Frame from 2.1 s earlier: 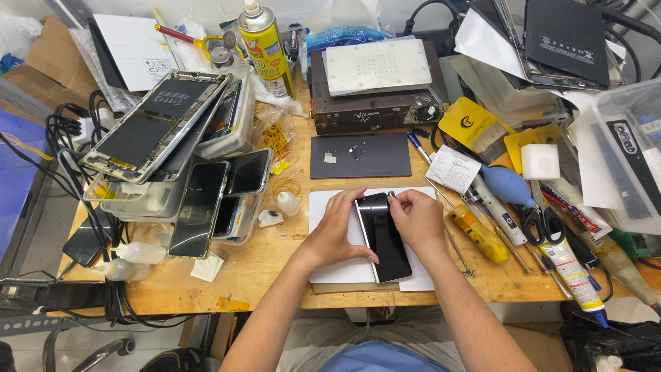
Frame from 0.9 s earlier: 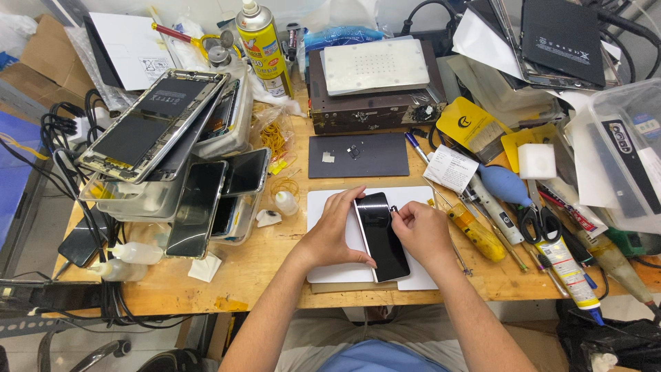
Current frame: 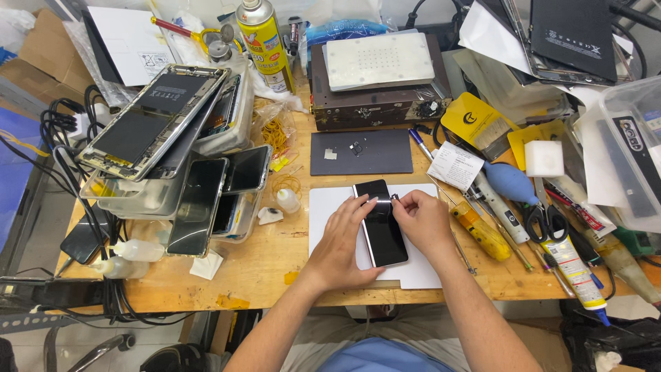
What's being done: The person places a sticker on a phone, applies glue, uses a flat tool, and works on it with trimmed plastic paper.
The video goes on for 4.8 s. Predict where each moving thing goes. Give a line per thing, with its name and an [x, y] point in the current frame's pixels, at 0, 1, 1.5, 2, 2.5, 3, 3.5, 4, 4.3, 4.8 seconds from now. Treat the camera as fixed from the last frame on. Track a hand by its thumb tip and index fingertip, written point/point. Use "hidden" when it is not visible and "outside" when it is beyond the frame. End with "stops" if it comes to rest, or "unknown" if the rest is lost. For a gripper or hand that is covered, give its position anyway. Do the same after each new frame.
metal razor blade: [395, 198] [398, 213] [398, 213] [400, 215] [400, 216] [397, 214] [398, 213] [401, 208] [400, 209] [401, 221]
small needle-tip squeeze bottle: [288, 200] [288, 200] [288, 200] [359, 227] [367, 222] [290, 204] stops
left hand: [382, 270]/[375, 201] [387, 269]/[374, 198] [312, 212]/[269, 191] [365, 238]/[367, 214] [370, 230]/[378, 218] [308, 204]/[281, 195] [391, 266]/[354, 208] [387, 265]/[354, 208] [389, 265]/[356, 209] [392, 263]/[365, 208]
right hand: [395, 203]/[400, 210] [397, 218]/[404, 226] [400, 217]/[403, 224] [402, 218]/[402, 227] [402, 216]/[403, 226] [399, 221]/[403, 228] [400, 222]/[402, 228] [404, 215]/[403, 220] [404, 216]/[403, 220] [402, 230]/[407, 237]

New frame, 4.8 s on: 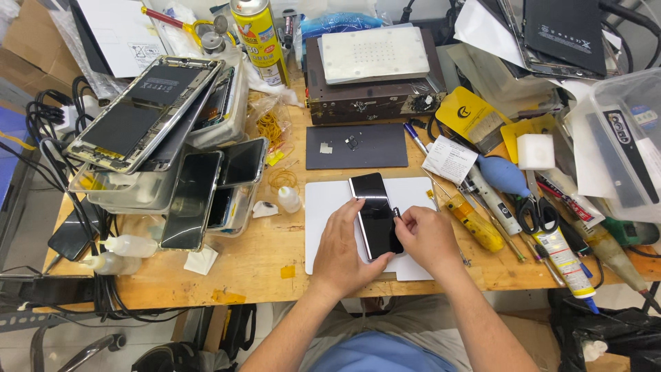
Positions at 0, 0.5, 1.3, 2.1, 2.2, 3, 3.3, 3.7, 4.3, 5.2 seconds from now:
silver-edged black smartphone: [376, 216] [376, 216] [375, 216] [376, 216] [376, 216] [380, 203] [377, 223] stops
metal razor blade: [397, 214] [402, 219] [401, 232] [404, 232] [404, 232] [442, 217] [434, 214] [419, 215] stops
left hand: [389, 254]/[362, 200] [390, 254]/[361, 199] [391, 252]/[364, 199] [392, 258]/[363, 198] [391, 257]/[362, 200] [392, 228]/[375, 177] [364, 248]/[400, 195] [384, 242]/[386, 201] [389, 243]/[386, 201] [393, 242]/[384, 204]
right hand: [397, 222]/[403, 229] [405, 229]/[406, 234] [405, 242]/[408, 249] [409, 243]/[409, 248] [409, 242]/[408, 248] [443, 219]/[437, 228] [434, 217]/[433, 221] [421, 219]/[423, 223] stops

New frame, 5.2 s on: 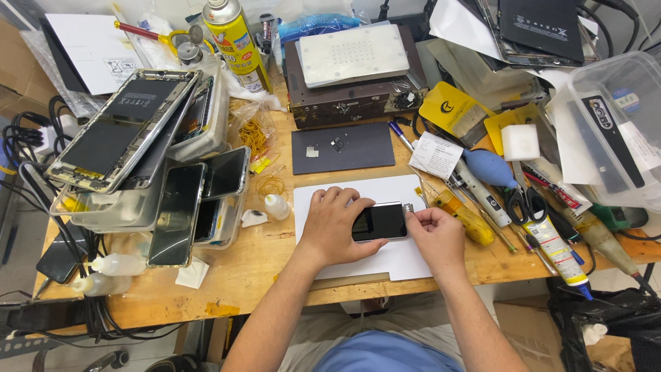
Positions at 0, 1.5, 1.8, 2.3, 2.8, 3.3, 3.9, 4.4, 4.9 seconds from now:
metal razor blade: [408, 210] [417, 206] [398, 213] [383, 217] [376, 217] [390, 203] [388, 213] [386, 214] [390, 220]
small needle-tip squeeze bottle: [277, 207] [277, 207] [277, 207] [274, 202] [333, 243] [341, 237] [312, 231] [322, 237] [327, 242]
left hand: [383, 243]/[372, 205] [370, 249]/[373, 209] [301, 214]/[286, 209] [289, 206]/[264, 194] [348, 252]/[341, 227] [350, 244]/[350, 221] [330, 232]/[312, 214] [338, 238]/[324, 221] [342, 246]/[332, 226]
right hand: [406, 215]/[412, 218] [419, 213]/[419, 216] [405, 217]/[402, 215] [391, 219]/[390, 218] [383, 220]/[383, 221] [400, 208]/[395, 206] [398, 220]/[397, 215] [398, 218]/[400, 220] [395, 221]/[397, 226]

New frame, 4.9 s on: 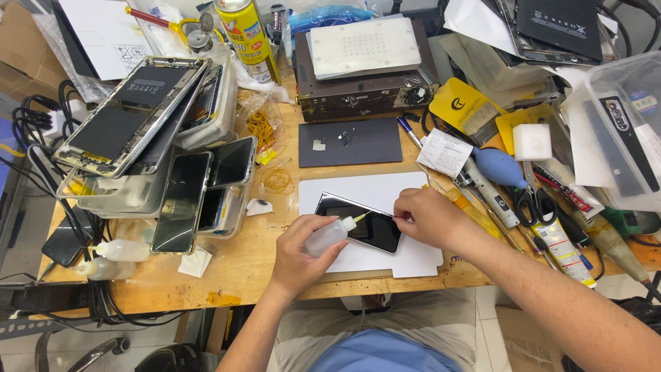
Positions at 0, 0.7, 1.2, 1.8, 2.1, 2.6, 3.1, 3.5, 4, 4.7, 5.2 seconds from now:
metal razor blade: [393, 217] [389, 212] [388, 212] [388, 213] [393, 217] [386, 211] [404, 208] [415, 205] [408, 202] stops
small needle-tip squeeze bottle: [329, 236] [354, 232] [353, 232] [353, 230] [316, 214] [298, 206] [273, 204] stops
left hand: [344, 240]/[335, 220] [362, 238]/[364, 216] [361, 237]/[364, 216] [361, 236]/[363, 214] [326, 218]/[315, 195] [307, 212]/[292, 190] [356, 262]/[345, 242] [374, 241]/[373, 193] [376, 241]/[373, 200] stops
right hand: [399, 219]/[401, 223] [401, 216]/[402, 216] [401, 217]/[402, 217] [399, 218]/[403, 217] [399, 219]/[399, 222] [399, 217]/[399, 217] [410, 215]/[408, 205] [416, 209]/[416, 208] [410, 206]/[410, 209] stops

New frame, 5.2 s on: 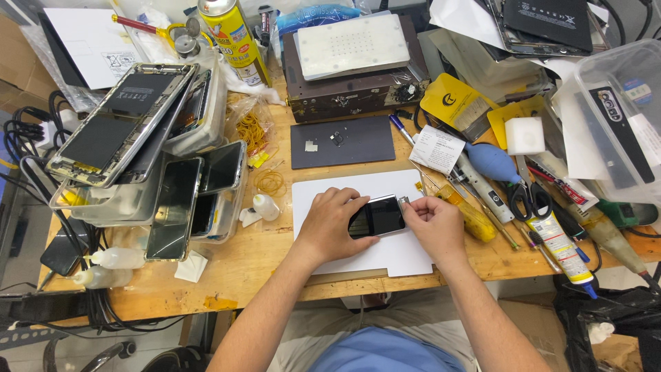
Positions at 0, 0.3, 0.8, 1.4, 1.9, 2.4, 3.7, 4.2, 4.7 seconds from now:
silver-edged black smartphone: [364, 220] [364, 220] [366, 220] [370, 220] [369, 219] [369, 219] [360, 223] [376, 202] [352, 44]
left hand: [372, 241]/[368, 199] [373, 242]/[368, 200] [374, 240]/[369, 200] [388, 246]/[381, 188] [386, 245]/[379, 190] [387, 244]/[378, 190] [313, 223]/[302, 204] [379, 230]/[356, 184] [352, 66]/[341, 46]
right hand: [404, 207]/[407, 211] [405, 209]/[408, 213] [407, 208]/[407, 212] [407, 208]/[408, 214] [407, 207]/[408, 213] [407, 207]/[409, 213] [400, 230]/[400, 196] [406, 225]/[423, 187] [357, 95]/[355, 28]

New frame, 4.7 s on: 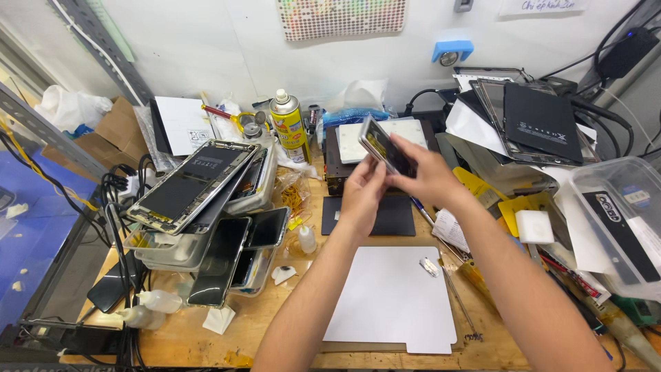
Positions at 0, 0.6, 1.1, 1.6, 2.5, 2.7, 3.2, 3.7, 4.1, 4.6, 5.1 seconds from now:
silver-edged black smartphone: [388, 148] [374, 140] [375, 142] stops
small folded white wipe: [218, 319] [218, 319] [218, 319] [218, 319] [220, 319] [208, 320] [217, 312] hidden hidden hidden [200, 329]
left hand: [386, 162]/[378, 146] [374, 177]/[370, 160] [381, 182]/[380, 169] [357, 311]/[359, 303] [245, 328]/[224, 315] [196, 339]/[201, 325] [234, 325]/[226, 311] [232, 324]/[226, 312] [233, 315]/[229, 309] [231, 313]/[213, 314] [258, 345]/[249, 334]
right hand: [387, 182]/[390, 134] [388, 154]/[372, 127] [382, 150]/[379, 128] [397, 306]/[394, 287] [396, 310]/[388, 293] [395, 309]/[388, 292] [395, 308]/[388, 292] [381, 342]/[365, 303] [343, 353]/[325, 313] [347, 340]/[340, 314] [479, 324]/[481, 320]

